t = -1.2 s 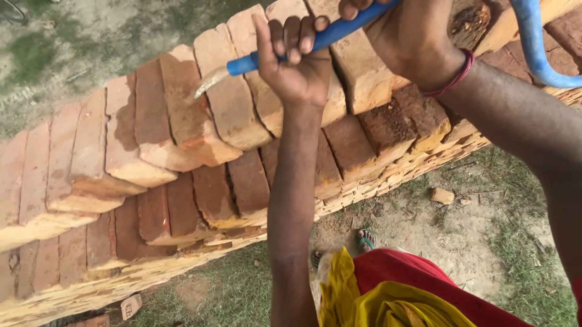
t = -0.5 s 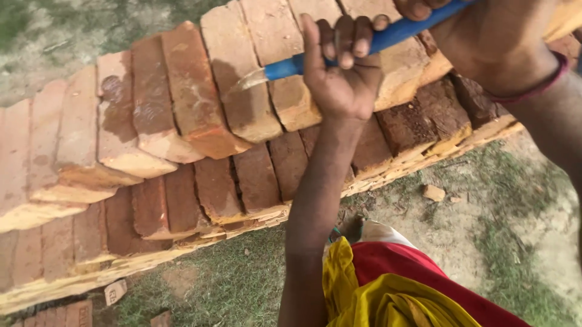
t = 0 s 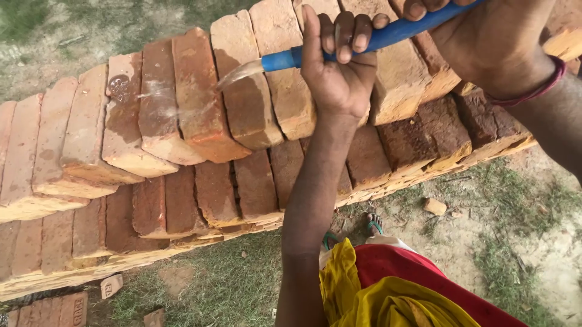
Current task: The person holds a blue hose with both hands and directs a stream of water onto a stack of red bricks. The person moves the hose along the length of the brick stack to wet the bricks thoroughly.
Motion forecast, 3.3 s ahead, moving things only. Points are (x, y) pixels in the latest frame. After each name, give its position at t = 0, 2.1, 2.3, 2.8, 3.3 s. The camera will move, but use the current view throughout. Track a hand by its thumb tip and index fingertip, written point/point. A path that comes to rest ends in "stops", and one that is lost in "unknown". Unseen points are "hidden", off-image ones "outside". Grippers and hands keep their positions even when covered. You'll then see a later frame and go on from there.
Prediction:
blue water hose: (397, 32) (385, 25) (393, 32) (405, 36) (398, 32)
left hand: (302, 15)/(329, 59) (297, 14)/(322, 55) (309, 25)/(329, 63) (316, 31)/(337, 70) (308, 28)/(333, 67)

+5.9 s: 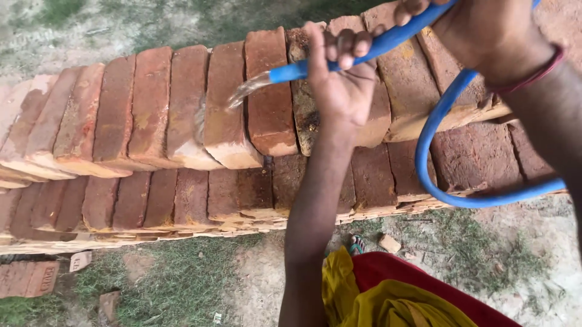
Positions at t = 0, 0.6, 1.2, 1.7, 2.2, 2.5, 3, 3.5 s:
blue water hose: (391, 38) (365, 95) (388, 110) (422, 117) (429, 114) (397, 109) (358, 95) (355, 91)
left hand: (304, 30)/(334, 65) (289, 74)/(312, 104) (305, 83)/(325, 116) (334, 95)/(357, 133) (343, 79)/(362, 122) (313, 72)/(334, 112) (275, 57)/(298, 92) (262, 62)/(283, 96)
right hand: outside/(443, 3) (436, 26)/(425, 79) (491, 48)/(456, 94) (572, 37)/(513, 101) outside/(524, 117) (546, 57)/(481, 105) (481, 39)/(431, 93) (501, 7)/(452, 75)

